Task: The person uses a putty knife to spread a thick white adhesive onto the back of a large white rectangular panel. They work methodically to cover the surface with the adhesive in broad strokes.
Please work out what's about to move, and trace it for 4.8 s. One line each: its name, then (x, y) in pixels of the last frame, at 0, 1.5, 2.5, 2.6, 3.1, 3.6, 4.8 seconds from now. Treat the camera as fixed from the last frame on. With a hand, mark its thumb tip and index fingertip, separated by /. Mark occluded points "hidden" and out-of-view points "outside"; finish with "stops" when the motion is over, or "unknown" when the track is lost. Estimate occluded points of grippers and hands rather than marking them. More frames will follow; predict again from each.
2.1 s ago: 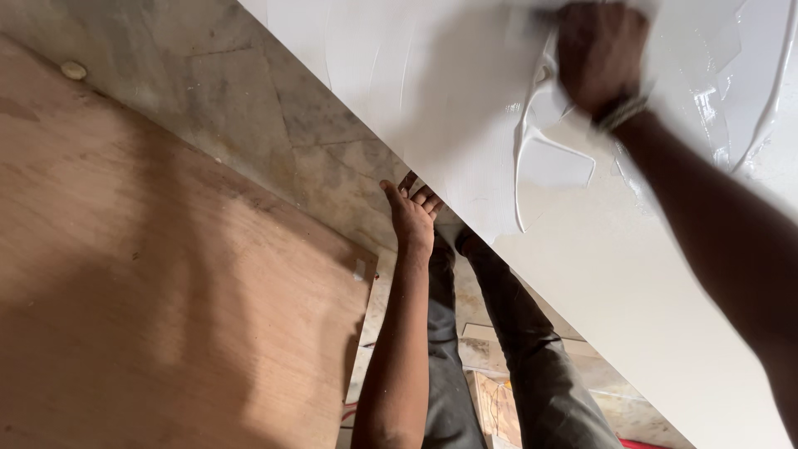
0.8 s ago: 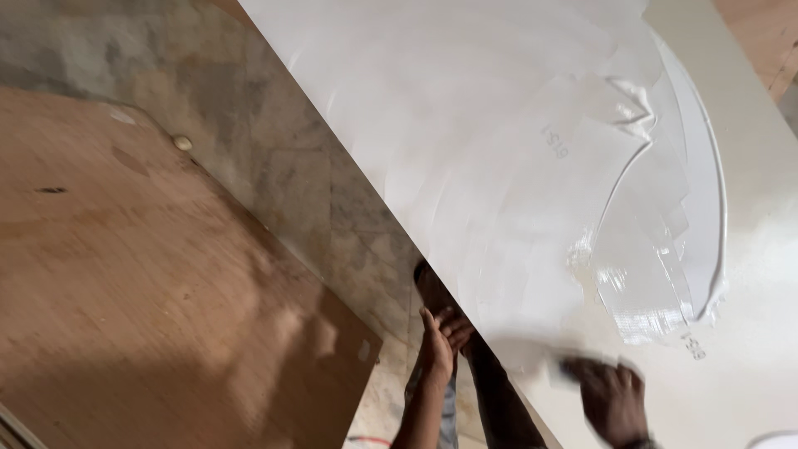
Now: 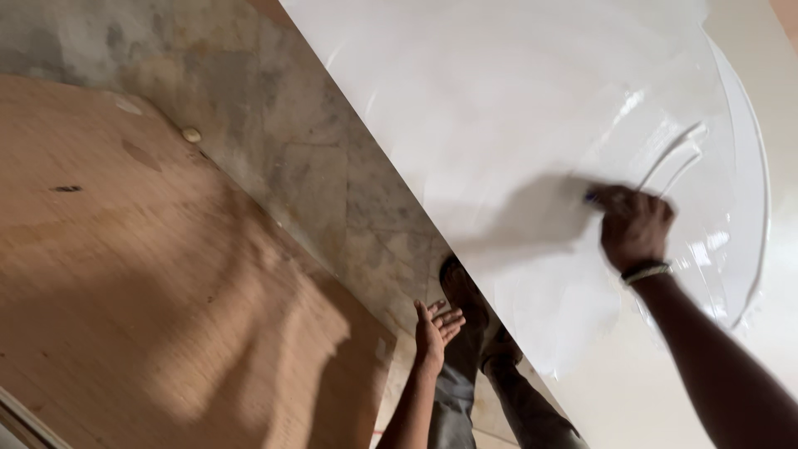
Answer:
small flat putty knife with blue label: (596, 195) hidden outside outside (592, 424) (559, 374) outside
left hand: (416, 303)/(445, 301) (448, 332)/(473, 329) (495, 411)/(496, 403) (499, 410)/(501, 402) (477, 371)/(501, 367) (453, 366)/(483, 357) (499, 411)/(516, 408)
right hand: (614, 210)/(594, 201) (699, 166)/(691, 176) outside outside (653, 215)/(641, 194) (577, 380)/(560, 361) outside

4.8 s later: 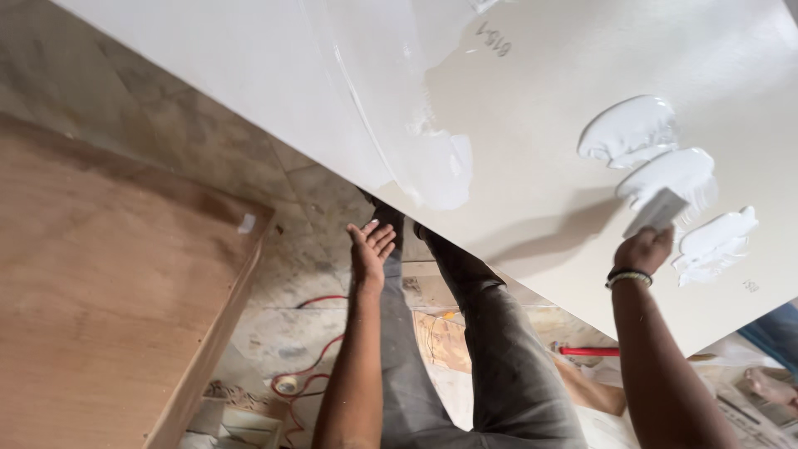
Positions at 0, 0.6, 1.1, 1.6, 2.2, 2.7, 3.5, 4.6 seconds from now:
small flat putty knife with blue label: (656, 212) (656, 32) (617, 68) (578, 105) (691, 269) (649, 226) (557, 131) outside
left hand: (348, 227)/(378, 221) (277, 193)/(311, 190) (238, 191)/(280, 182) (318, 219)/(348, 215) (383, 222)/(389, 232) (327, 223)/(357, 224) (349, 236)/(373, 227) (265, 164)/(284, 161)
right hand: (646, 230)/(646, 214) (655, 47)/(644, 43) unknown

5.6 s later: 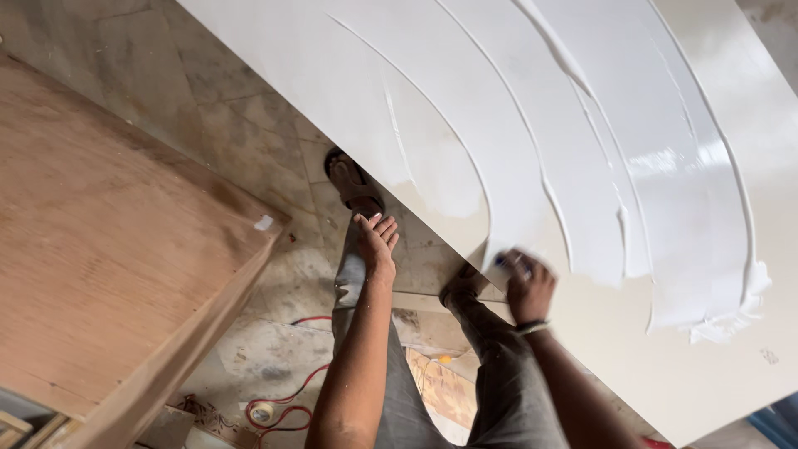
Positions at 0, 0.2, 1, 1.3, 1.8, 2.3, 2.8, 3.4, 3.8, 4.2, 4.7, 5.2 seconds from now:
small flat putty knife with blue label: (503, 261) (561, 279) outside (304, 23) (554, 135) outside (402, 114) (524, 35) outside (465, 173) (550, 73) hidden
left hand: (355, 217)/(380, 213) (371, 230)/(393, 226) (327, 221)/(355, 223) (326, 223)/(353, 226) (375, 235)/(396, 236) (339, 236)/(363, 235) (351, 260)/(375, 255) (379, 243)/(402, 240) (354, 268)/(376, 262) (376, 277)/(396, 271) (419, 262)/(436, 259) (352, 267)/(374, 264)
right hand: (516, 269)/(505, 251) (564, 288)/(562, 272) outside (326, 14)/(305, 6) (566, 151)/(558, 135) outside (420, 122)/(393, 108) (540, 46)/(521, 37) outside (476, 184)/(460, 181) (557, 83)/(542, 76) outside

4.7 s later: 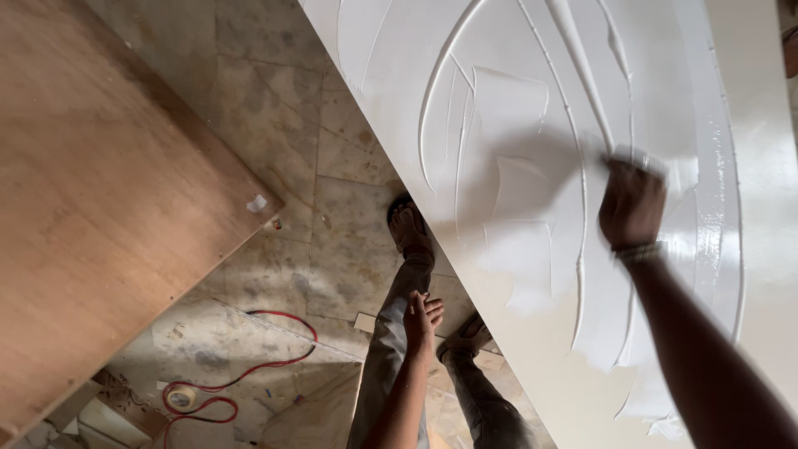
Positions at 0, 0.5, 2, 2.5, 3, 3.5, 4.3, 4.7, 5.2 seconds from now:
small flat putty knife with blue label: (616, 162) hidden hidden (537, 318) (673, 289) (502, 46) (537, 377) (691, 290) outside
left hand: (414, 292)/(428, 292) (344, 279)/(364, 281) (344, 259)/(370, 257) (385, 305)/(409, 300) (391, 266)/(415, 268) (348, 266)/(375, 266) (396, 323)/(416, 320) (395, 291)/(415, 294) (333, 279)/(361, 277)
right hand: (620, 174)/(606, 162) (495, 29)/(491, 36) (496, 73)/(473, 71) (542, 342)/(529, 319) (692, 277)/(686, 270) (543, 61)/(520, 58) (566, 392)/(554, 373) (692, 292)/(703, 278) (400, 23)/outside

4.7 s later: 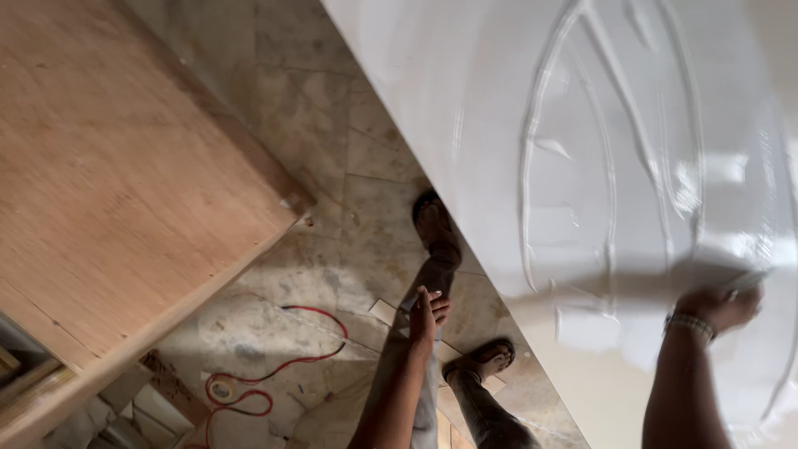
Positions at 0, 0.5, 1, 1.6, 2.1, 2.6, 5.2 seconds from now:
small flat putty knife with blue label: (741, 284) outside (467, 78) (535, 184) (716, 296) (449, 50) (437, 141)
left hand: (420, 287)/(440, 291) (358, 274)/(386, 273) (365, 283)/(394, 281) (364, 315)/(393, 309) (385, 300)/(412, 302) (362, 298)/(388, 299) (416, 338)/(439, 329)
right hand: (742, 286)/(754, 271) (418, 23)/(422, 0) outside (533, 205)/(523, 181) (723, 284)/(743, 289) (473, 74)/(464, 62) (458, 152)/(443, 140)

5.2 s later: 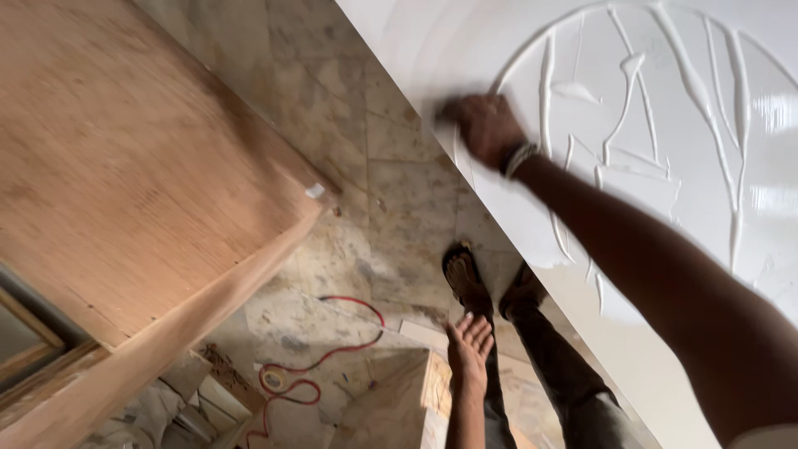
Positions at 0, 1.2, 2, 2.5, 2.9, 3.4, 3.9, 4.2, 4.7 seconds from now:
small flat putty knife with blue label: (446, 112) (499, 73) (766, 287) (635, 302) (542, 313) outside (651, 330) (529, 334) (785, 329)
left hand: (445, 323)/(471, 314) (454, 339)/(480, 332) (445, 328)/(468, 326) (449, 348)/(473, 343) (441, 351)/(465, 347) (446, 334)/(468, 332) (467, 333)/(487, 331) (448, 352)/(469, 349) (448, 343)/(467, 342)
right hand: (470, 122)/(454, 110) (523, 97)/(503, 82) (747, 296)/(736, 282) (625, 44)/(617, 31) (572, 326)/(540, 314) outside unknown

